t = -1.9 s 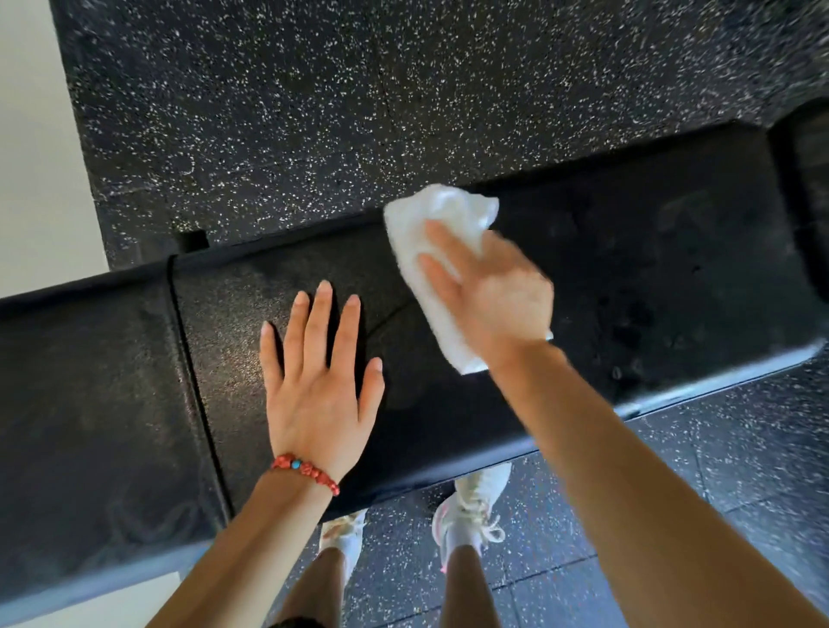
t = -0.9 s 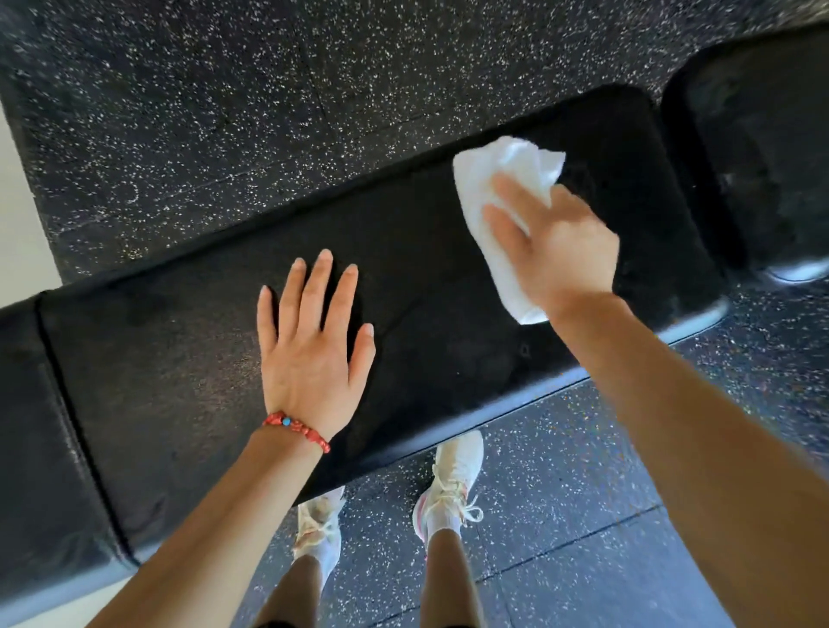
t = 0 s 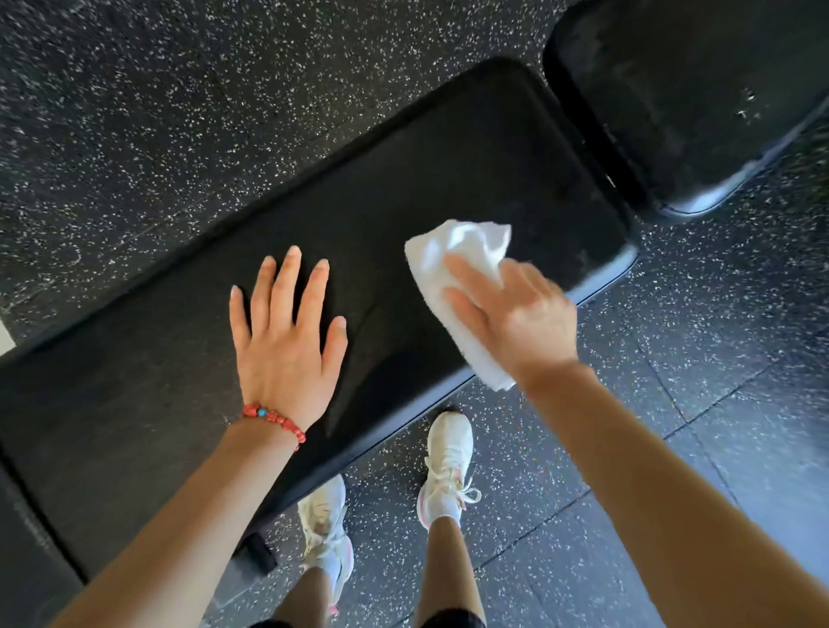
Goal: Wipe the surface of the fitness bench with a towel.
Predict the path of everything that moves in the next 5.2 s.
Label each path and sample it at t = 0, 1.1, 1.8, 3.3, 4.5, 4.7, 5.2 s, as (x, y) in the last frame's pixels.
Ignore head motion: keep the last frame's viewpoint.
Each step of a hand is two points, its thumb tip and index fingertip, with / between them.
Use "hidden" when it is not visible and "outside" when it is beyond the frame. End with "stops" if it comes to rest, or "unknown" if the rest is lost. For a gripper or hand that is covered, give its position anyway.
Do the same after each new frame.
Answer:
white towel: (466, 298) (482, 165) (662, 181) (721, 21) outside (797, 82) (693, 165)
left hand: (334, 315)/(318, 267) (413, 252)/(389, 209) (505, 156)/(484, 117) (617, 97)/(602, 54) (618, 96)/(600, 55) (622, 95)/(602, 60) (629, 125)/(607, 93)
right hand: (461, 282)/(466, 267) (462, 153)/(477, 128) (650, 152)/(653, 142) outside outside (789, 55)/(806, 41) (679, 149)/(701, 129)

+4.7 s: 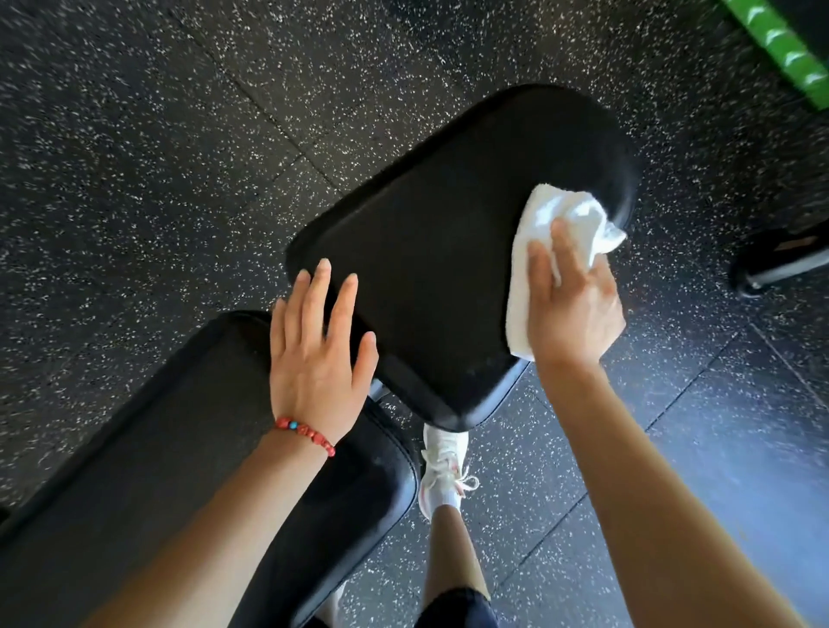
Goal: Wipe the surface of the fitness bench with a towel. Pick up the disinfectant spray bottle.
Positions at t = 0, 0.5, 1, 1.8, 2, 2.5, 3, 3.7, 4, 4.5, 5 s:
white towel: (552, 265) (452, 388) outside hidden hidden hidden hidden hidden hidden hidden hidden
left hand: (365, 329)/(346, 281) (346, 406)/(336, 349) (415, 551)/(405, 463) unknown
right hand: (534, 243)/(554, 218) (435, 374)/(454, 348) (634, 589)/(659, 547) unknown

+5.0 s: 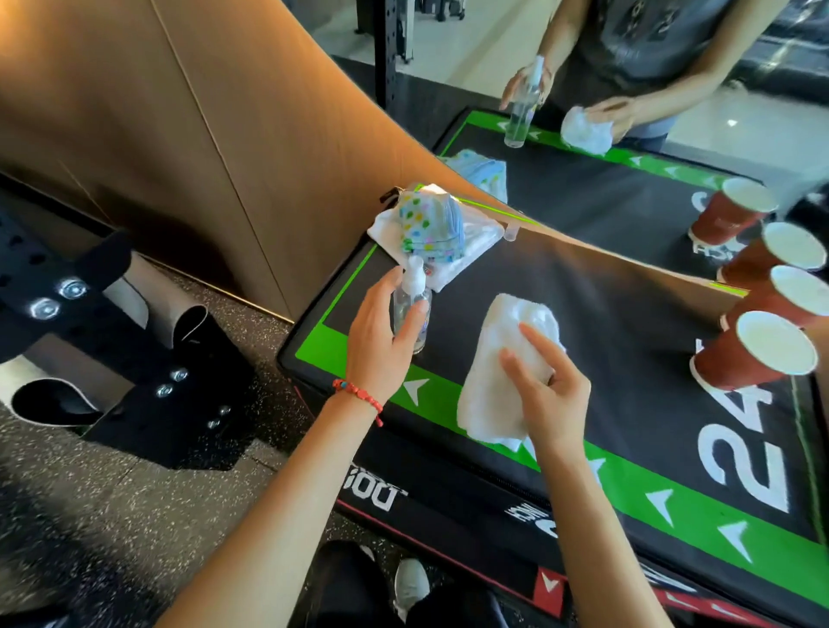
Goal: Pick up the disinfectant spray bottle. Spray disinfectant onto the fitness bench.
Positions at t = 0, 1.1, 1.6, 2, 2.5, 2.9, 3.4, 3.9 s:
white towel: (508, 370) (308, 396) outside outside hidden hidden hidden hidden
small clear spray bottle: (412, 308) (249, 454) outside outside hidden hidden hidden hidden
left hand: (417, 299)/(401, 270) (220, 411)/(246, 422) outside outside unknown
right hand: (502, 350)/(517, 327) (299, 379)/(296, 351) outside/(138, 625) outside unknown

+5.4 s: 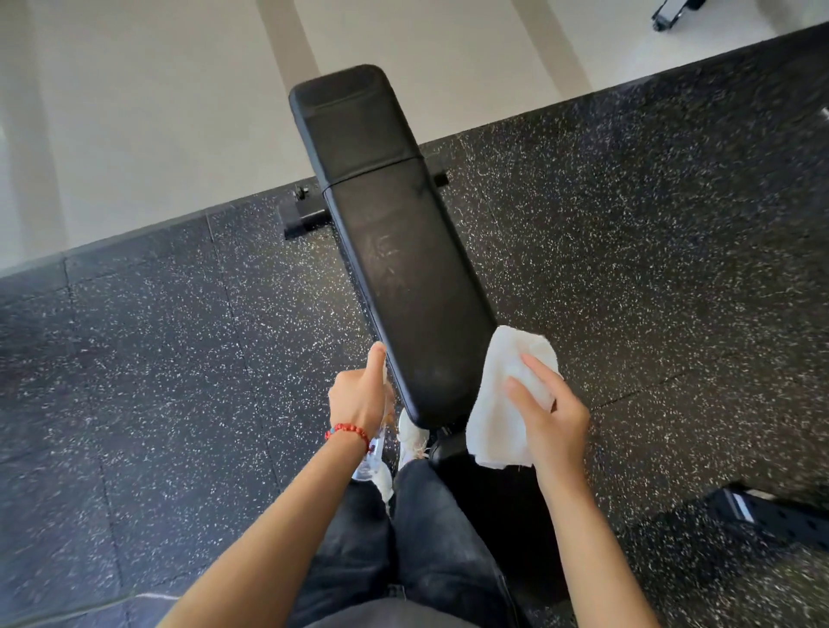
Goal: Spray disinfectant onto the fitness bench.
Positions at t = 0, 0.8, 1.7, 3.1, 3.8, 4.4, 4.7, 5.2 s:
white towel: (510, 396) (412, 204) (329, 14) outside outside outside outside outside
small clear spray bottle: (376, 421) (299, 223) (241, 47) outside outside outside outside outside
left hand: (377, 342)/(388, 395) (310, 166)/(315, 208) outside/(252, 28) outside outside outside outside outside
right hand: (506, 380)/(523, 357) (412, 197)/(422, 167) (330, 11)/outside outside outside outside outside outside

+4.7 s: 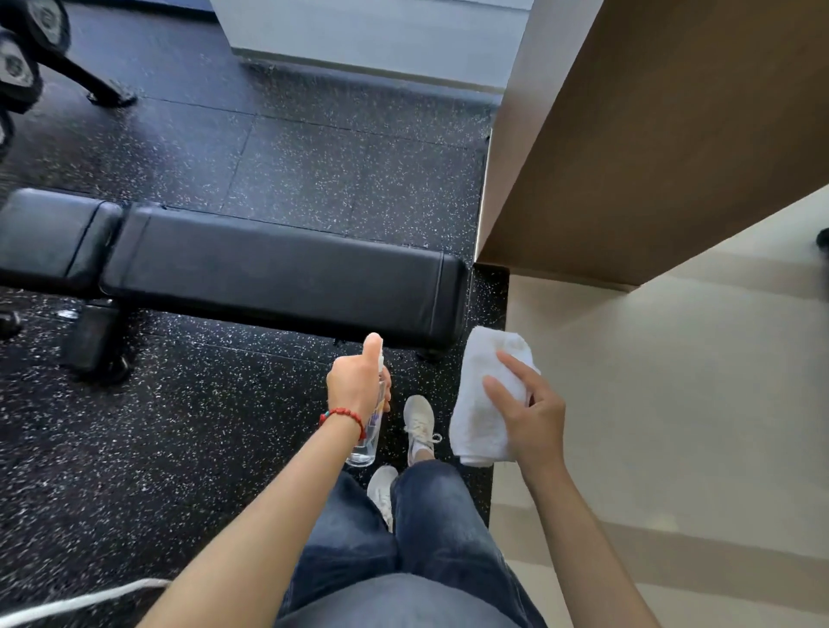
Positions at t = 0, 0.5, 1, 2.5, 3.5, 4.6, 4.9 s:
white towel: (491, 395) (468, 280) (360, 234) (27, 125) outside outside outside
small clear spray bottle: (370, 412) (355, 327) (260, 293) outside outside outside outside
left hand: (376, 334)/(390, 383) (344, 263)/(371, 305) (248, 239)/(275, 269) outside outside outside outside
right hand: (482, 378)/(497, 352) (457, 271)/(465, 242) (352, 229)/(357, 200) (21, 124)/(5, 98) outside outside outside

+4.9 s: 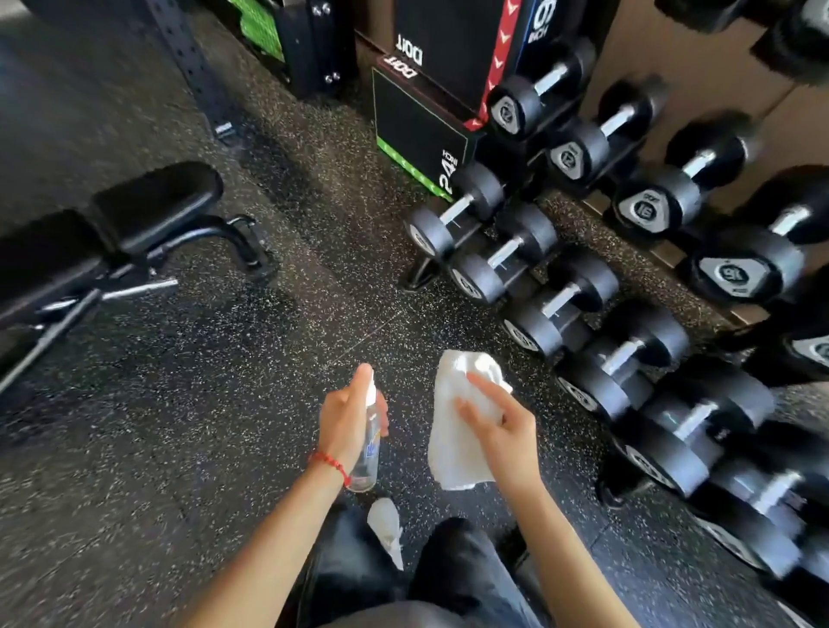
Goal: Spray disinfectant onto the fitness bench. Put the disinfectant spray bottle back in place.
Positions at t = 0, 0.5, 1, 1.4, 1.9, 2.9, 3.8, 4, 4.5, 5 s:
white towel: (465, 420) (398, 245) (351, 127) (295, 50) outside outside outside outside outside outside
small clear spray bottle: (367, 438) (329, 280) (292, 149) (240, 60) (263, 0) outside outside outside outside outside
left hand: (366, 364)/(388, 415) (315, 228)/(340, 268) (272, 106)/(302, 144) (230, 20)/(252, 62) outside/(275, 5) outside outside outside outside outside
right hand: (456, 399)/(468, 375) (389, 237)/(391, 211) (344, 125)/(342, 99) (292, 51)/(288, 23) outside outside outside outside outside outside

